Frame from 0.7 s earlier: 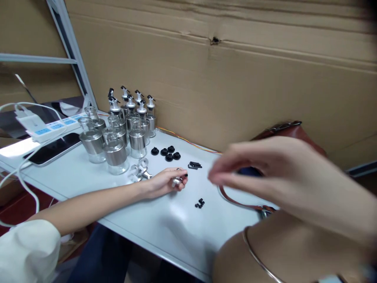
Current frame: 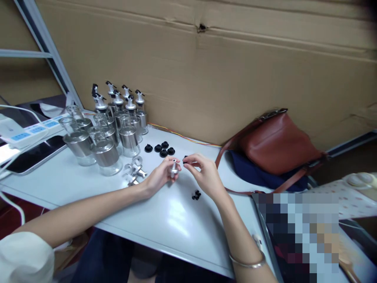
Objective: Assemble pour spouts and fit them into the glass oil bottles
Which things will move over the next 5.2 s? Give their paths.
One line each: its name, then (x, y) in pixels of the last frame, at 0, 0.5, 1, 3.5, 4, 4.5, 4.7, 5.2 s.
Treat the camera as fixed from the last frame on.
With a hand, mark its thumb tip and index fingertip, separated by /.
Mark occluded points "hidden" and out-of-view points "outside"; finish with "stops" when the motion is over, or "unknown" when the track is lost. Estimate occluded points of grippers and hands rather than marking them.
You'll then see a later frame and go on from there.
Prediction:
silver pour spout body: (174, 167) (178, 169) (177, 170) (185, 174) (188, 174) (192, 165) (198, 159) (204, 156)
right hand: (185, 163)/(182, 163) (185, 163)/(183, 162) (185, 165)/(183, 165) (195, 164)/(192, 154) (199, 165)/(194, 155) (195, 156)/(197, 151) (204, 150)/(201, 152) (209, 149)/(204, 154)

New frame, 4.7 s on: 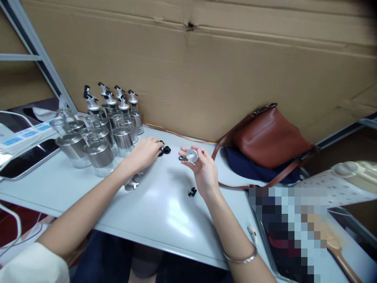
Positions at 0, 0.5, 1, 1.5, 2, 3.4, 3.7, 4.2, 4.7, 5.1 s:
silver pour spout body: (191, 156) (197, 153) (197, 151) (190, 153) (184, 156) (175, 157) (175, 160) stops
black rubber stopper: (160, 153) (160, 152) (187, 177) (178, 166) (172, 158) (169, 157) (169, 158) (171, 158) (177, 158) (177, 160)
left hand: (159, 149)/(161, 149) (158, 145)/(158, 150) (178, 171)/(178, 172) (174, 162)/(172, 166) (167, 153)/(166, 159) (165, 152)/(163, 157) (166, 153)/(164, 158) (167, 153)/(164, 159) (174, 158)/(171, 155) (177, 161)/(173, 158)
right hand: (196, 147)/(194, 149) (201, 145)/(197, 151) (202, 144)/(200, 153) (195, 154)/(195, 152) (188, 155)/(188, 156) (179, 160)/(174, 159) (177, 161)/(175, 159) (178, 158)/(175, 156) (175, 159)/(178, 157) (176, 162)/(180, 159)

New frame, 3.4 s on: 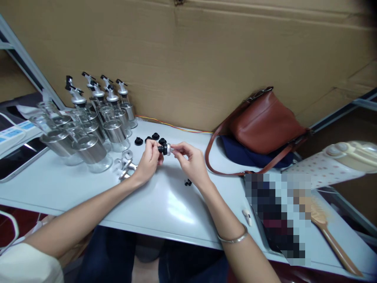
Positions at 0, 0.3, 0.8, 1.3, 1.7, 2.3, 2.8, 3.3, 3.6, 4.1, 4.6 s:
silver pour spout body: (169, 149) (170, 151) (170, 149) (172, 147) (172, 149) hidden hidden (170, 144) (172, 146) (177, 155) (176, 155)
black rubber stopper: (163, 149) (164, 150) (165, 149) (171, 149) (171, 152) (169, 158) (168, 157) (170, 150) (172, 152) (175, 160) (174, 162)
left hand: (159, 144)/(157, 149) (159, 145)/(158, 150) (160, 145)/(158, 151) (168, 150)/(165, 147) (171, 152)/(168, 150) (171, 160)/(165, 154) (170, 160)/(163, 153) (170, 152)/(169, 147) (173, 158)/(171, 147) (175, 164)/(178, 155) (174, 166)/(181, 160)
right hand: (173, 151)/(169, 150) (172, 152)/(169, 151) (172, 149)/(169, 148) (169, 150)/(172, 148) (170, 153)/(174, 150) (169, 161)/(174, 156) (165, 160)/(173, 155) (169, 156)/(175, 152) (173, 158)/(178, 152) (178, 149)/(179, 147) (194, 141)/(189, 141)

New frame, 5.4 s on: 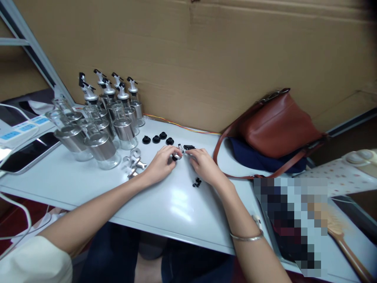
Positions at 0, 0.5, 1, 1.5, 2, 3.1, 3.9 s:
black rubber stopper: (175, 158) (172, 158) (176, 162) (180, 166) (180, 162) stops
black spout lever: (187, 153) (186, 158) (190, 147) (185, 147) (184, 145) (183, 146) (180, 146)
left hand: (171, 161)/(181, 159) (175, 159)/(180, 159) (185, 164)/(179, 143) (186, 163)/(182, 144) (183, 158)/(182, 143) (184, 157)/(180, 145) (182, 157)/(178, 147)
right hand: (191, 158)/(183, 153) (192, 158)/(185, 157) (193, 149)/(191, 151) (189, 150)/(189, 153) (188, 151)/(184, 147) (187, 152)/(183, 150) (180, 160)/(181, 152)

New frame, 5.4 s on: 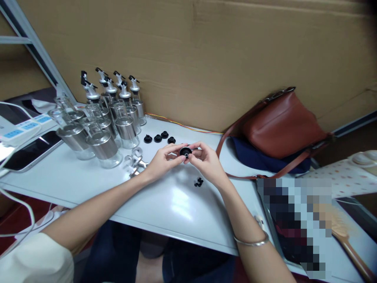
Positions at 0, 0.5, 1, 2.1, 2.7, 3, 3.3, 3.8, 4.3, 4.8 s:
silver pour spout body: (186, 149) (185, 146) (194, 148) (215, 150) (221, 135) (215, 138) (203, 143) (200, 140) (199, 138) (199, 137)
black rubber stopper: (186, 153) (184, 152) (194, 154) hidden (211, 137) (206, 142) (197, 151) stops
black spout lever: hidden hidden (194, 137) (215, 140) (236, 130) (230, 132) (213, 133) (205, 130) (202, 128) (202, 128)
glass oil bottle with steel sleeve: (105, 146) (105, 146) (105, 146) (174, 166) (186, 162) (186, 169) (184, 171) stops
left hand: (186, 157)/(190, 146) (183, 158)/(182, 145) (158, 140)/(164, 136) (196, 149)/(196, 130) (200, 168)/(191, 129) (199, 181)/(190, 130) (195, 180)/(201, 135) (196, 172)/(194, 143) stops
right hand: (187, 156)/(189, 151) (184, 157)/(191, 152) (194, 152)/(188, 152) (224, 142)/(210, 156) (201, 153)/(219, 133) (188, 163)/(213, 137) (185, 162)/(202, 140) (187, 162)/(191, 142) stops

